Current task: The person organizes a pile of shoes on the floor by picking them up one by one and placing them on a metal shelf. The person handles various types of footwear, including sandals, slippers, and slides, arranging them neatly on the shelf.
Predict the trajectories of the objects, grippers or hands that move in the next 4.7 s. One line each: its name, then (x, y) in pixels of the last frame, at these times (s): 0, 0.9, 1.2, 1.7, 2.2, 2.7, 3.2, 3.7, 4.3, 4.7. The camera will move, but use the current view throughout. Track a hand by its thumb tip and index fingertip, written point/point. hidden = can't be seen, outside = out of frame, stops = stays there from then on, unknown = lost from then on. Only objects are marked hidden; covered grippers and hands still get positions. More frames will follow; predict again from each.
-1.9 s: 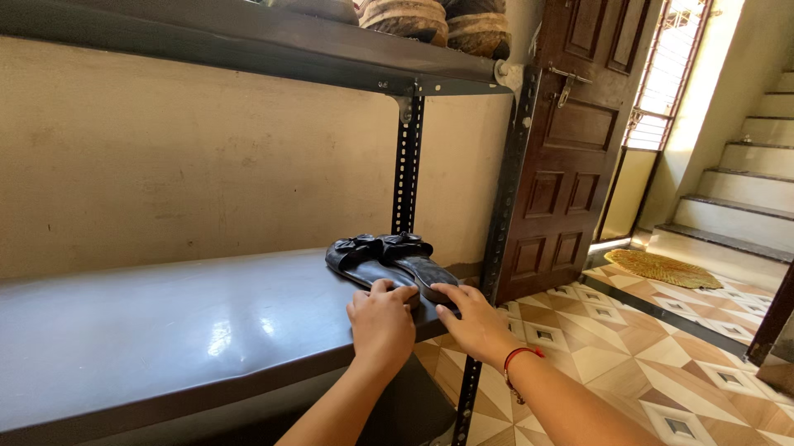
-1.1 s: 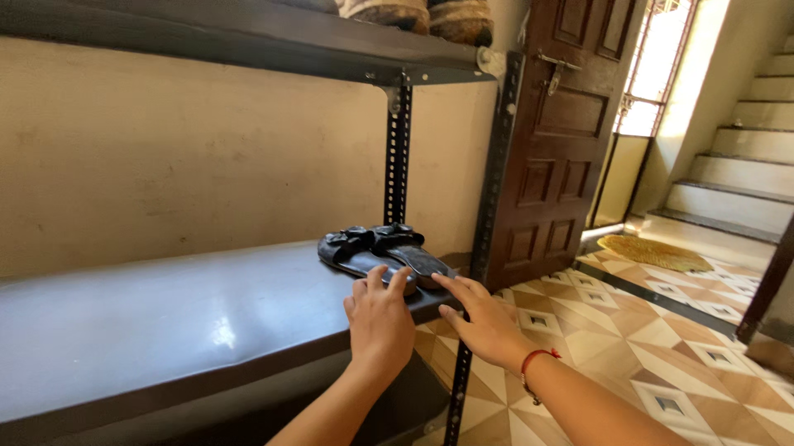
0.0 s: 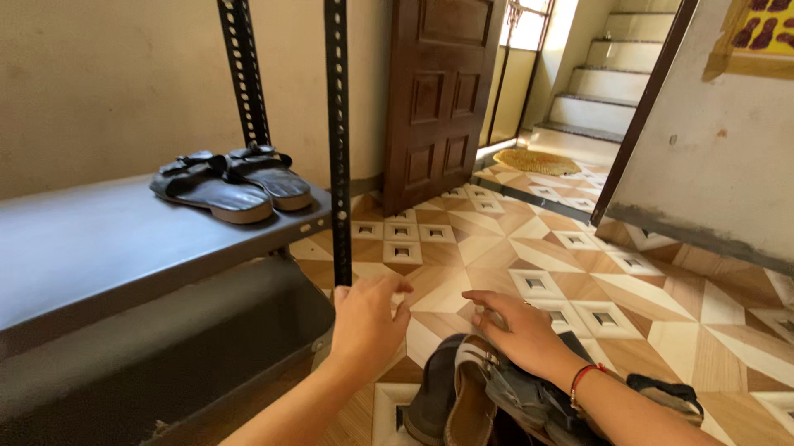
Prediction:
brown sandal with white buckled straps: (471, 396) (471, 396) (479, 402) (480, 402) (466, 391) (438, 376) (445, 361) (435, 329) (384, 294) (309, 274)
left hand: (404, 307)/(406, 291) (463, 382)/(455, 370) (470, 379)/(461, 378) (467, 380)/(461, 381) (450, 364)/(444, 368) (418, 351)/(412, 361) (423, 342)/(417, 349) (403, 327)/(403, 329) (350, 304)/(349, 298) (264, 279)/(270, 276)
right hand: (475, 318)/(468, 294) (500, 371)/(498, 358) (500, 368)/(501, 366) (505, 383)/(522, 381) (493, 380)/(508, 378) (456, 373)/(474, 374) (469, 345)/(476, 340) (470, 315)/(476, 299) (426, 297)/(433, 276) (355, 282)/(357, 254)

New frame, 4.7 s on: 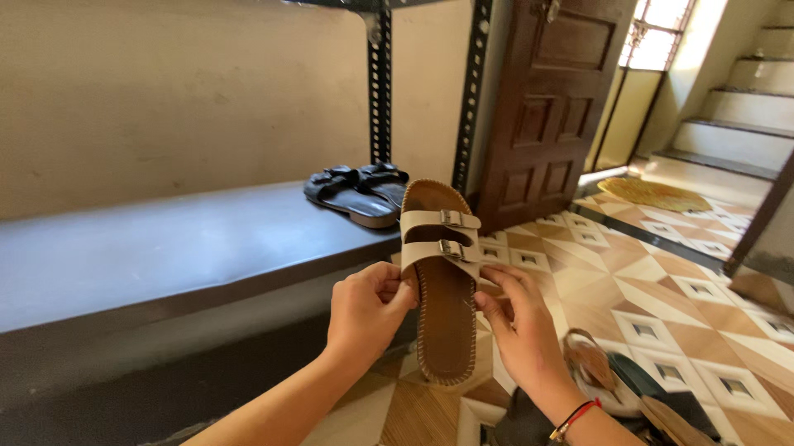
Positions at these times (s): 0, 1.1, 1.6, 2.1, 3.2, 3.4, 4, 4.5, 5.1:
brown sandal with white buckled straps: (442, 282) (269, 191) (265, 203) (276, 200) (283, 211) (280, 211) (280, 211) (280, 211) hidden
left hand: (409, 281)/(410, 279) (251, 190)/(256, 199) (249, 203)/(254, 209) (264, 198)/(268, 206) (268, 192)/(241, 190) (288, 192)/(264, 183) (413, 219)/(402, 206) (540, 285)/(527, 271) (718, 435)/(711, 392)
right hand: (480, 296)/(482, 271) (303, 244)/(311, 214) (301, 246)/(297, 225) (321, 239)/(309, 226) (367, 251)/(335, 226) (375, 250)/(344, 223) (485, 294)/(456, 257) (616, 343)/(589, 306) outside/(780, 412)

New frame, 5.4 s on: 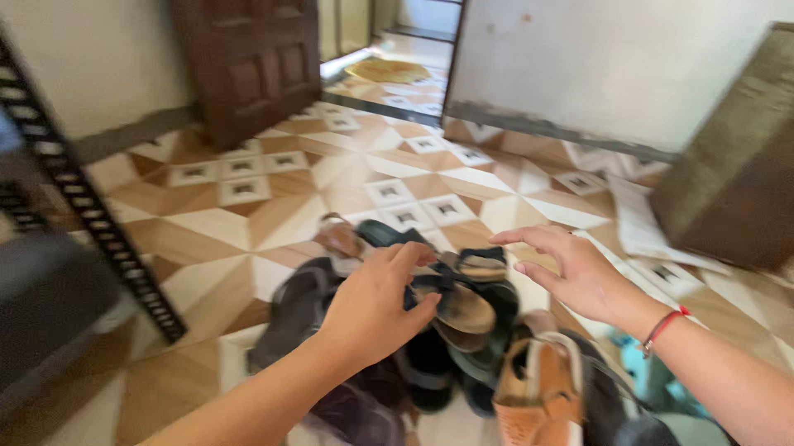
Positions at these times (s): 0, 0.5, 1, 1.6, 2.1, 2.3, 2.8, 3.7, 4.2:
tan perforated slingback sandal: (541, 396) (541, 396) (546, 407) (537, 431) (522, 444) stops
left hand: (433, 300)/(427, 261) (495, 334)/(491, 302) (514, 408)/(519, 372) outside/(513, 422) (483, 381)/(483, 370) (500, 383)/(500, 372) (584, 426)/(585, 412) outside outside/(646, 438)
right hand: (520, 269)/(496, 241) (591, 313)/(569, 292) (609, 343)/(583, 331) (596, 347)/(570, 332) (658, 334)/(624, 318) (694, 352)/(662, 335) (775, 421)/(745, 397) outside outside

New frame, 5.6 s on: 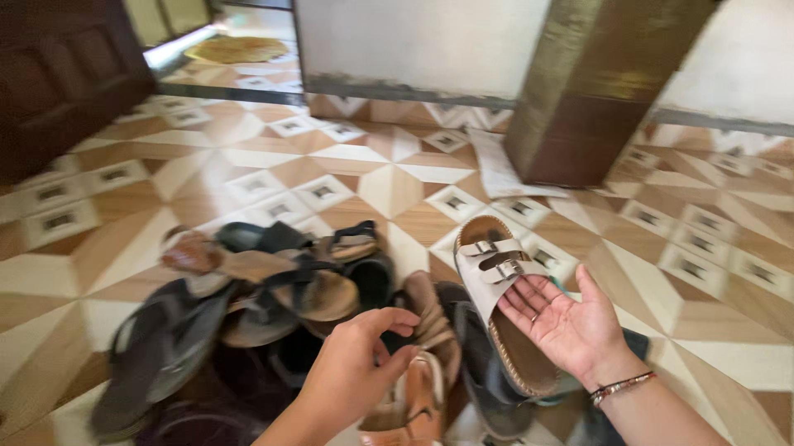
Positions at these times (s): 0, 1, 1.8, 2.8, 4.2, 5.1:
brown sandal with white buckled straps: (506, 304) outside hidden hidden hidden hidden
left hand: (413, 354)/(413, 318) outside unknown
right hand: (582, 263)/(530, 276) (143, 263)/(35, 330) unknown

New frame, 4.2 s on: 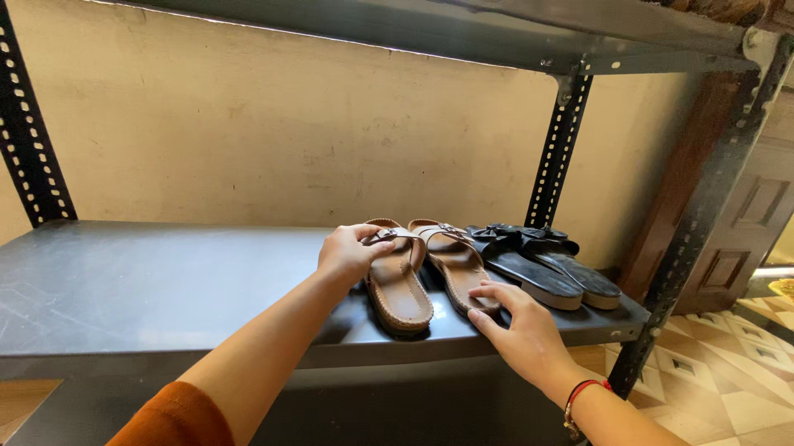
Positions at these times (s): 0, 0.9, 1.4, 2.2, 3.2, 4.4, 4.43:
left hand: (393, 246)/(383, 232) (391, 236)/(374, 221) (400, 222)/(399, 219) (571, 312)/(569, 321) outside outside outside
right hand: (474, 314)/(476, 292) (481, 321)/(490, 285) (532, 326)/(536, 304) (692, 428)/(676, 384) outside unknown

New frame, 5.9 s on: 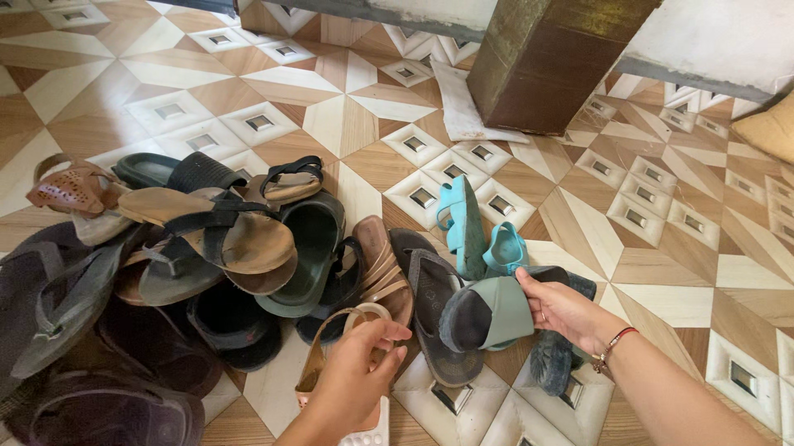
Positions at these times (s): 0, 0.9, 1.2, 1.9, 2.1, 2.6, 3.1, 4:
black slide with green strap: (506, 311) (493, 263) (475, 247) (327, 248) (230, 239) outside hidden hidden
left hand: (403, 351)/(404, 337) (378, 358)/(384, 344) (372, 350)/(381, 334) (354, 324)/(305, 251) (305, 300)/(233, 236) (54, 284)/outside outside unknown
right hand: (519, 269)/(499, 301) (556, 231)/(516, 251) (545, 215)/(503, 235) (456, 162)/(372, 187) (407, 141)/(317, 174) (173, 135)/(72, 180) outside unknown

